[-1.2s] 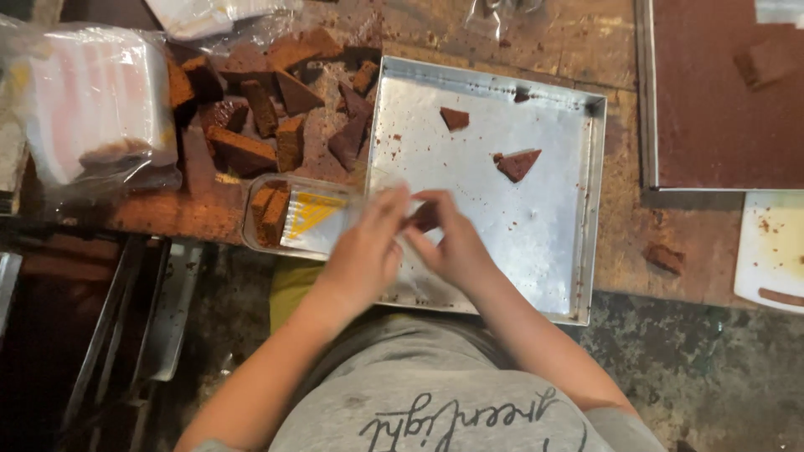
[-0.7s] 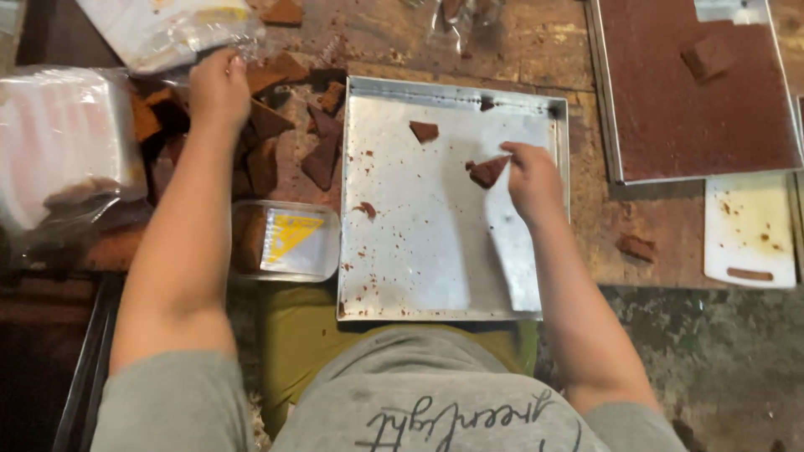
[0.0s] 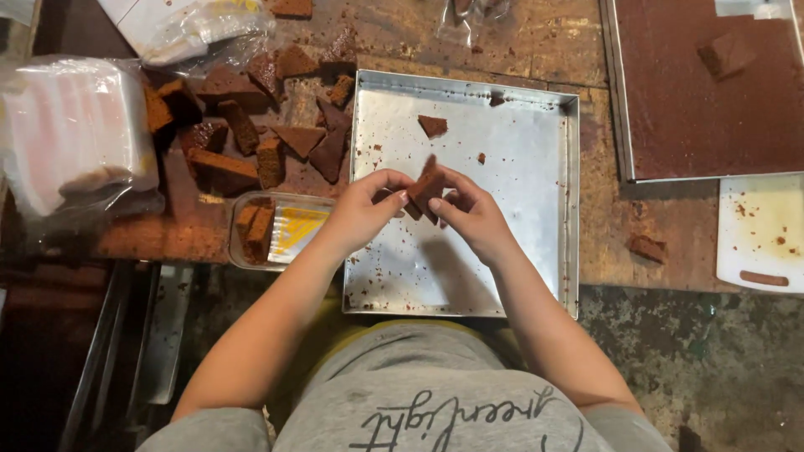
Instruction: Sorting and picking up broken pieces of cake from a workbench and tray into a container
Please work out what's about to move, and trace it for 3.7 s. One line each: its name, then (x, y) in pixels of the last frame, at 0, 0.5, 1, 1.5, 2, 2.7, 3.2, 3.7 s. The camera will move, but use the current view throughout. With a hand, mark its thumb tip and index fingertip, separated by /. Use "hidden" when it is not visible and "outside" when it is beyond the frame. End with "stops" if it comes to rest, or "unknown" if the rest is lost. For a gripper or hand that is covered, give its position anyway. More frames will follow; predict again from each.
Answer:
triangular brown cake piece: (426, 191) (435, 218) (442, 214) (438, 233) (411, 245) (407, 253) (411, 218) hidden
left hand: (408, 199)/(413, 184) (344, 242)/(339, 236) (326, 227)/(320, 223) (343, 244)/(346, 234) (398, 258)/(415, 222) (391, 264)/(406, 214) (434, 307)/(467, 279) (140, 328)/(135, 313)
right hand: (429, 205)/(433, 170) (437, 226)/(449, 203) (458, 218)/(459, 201) (451, 248)/(443, 223) (426, 255)/(420, 243) (415, 263)/(409, 245) (435, 238)/(431, 196) (648, 213)/(690, 187)

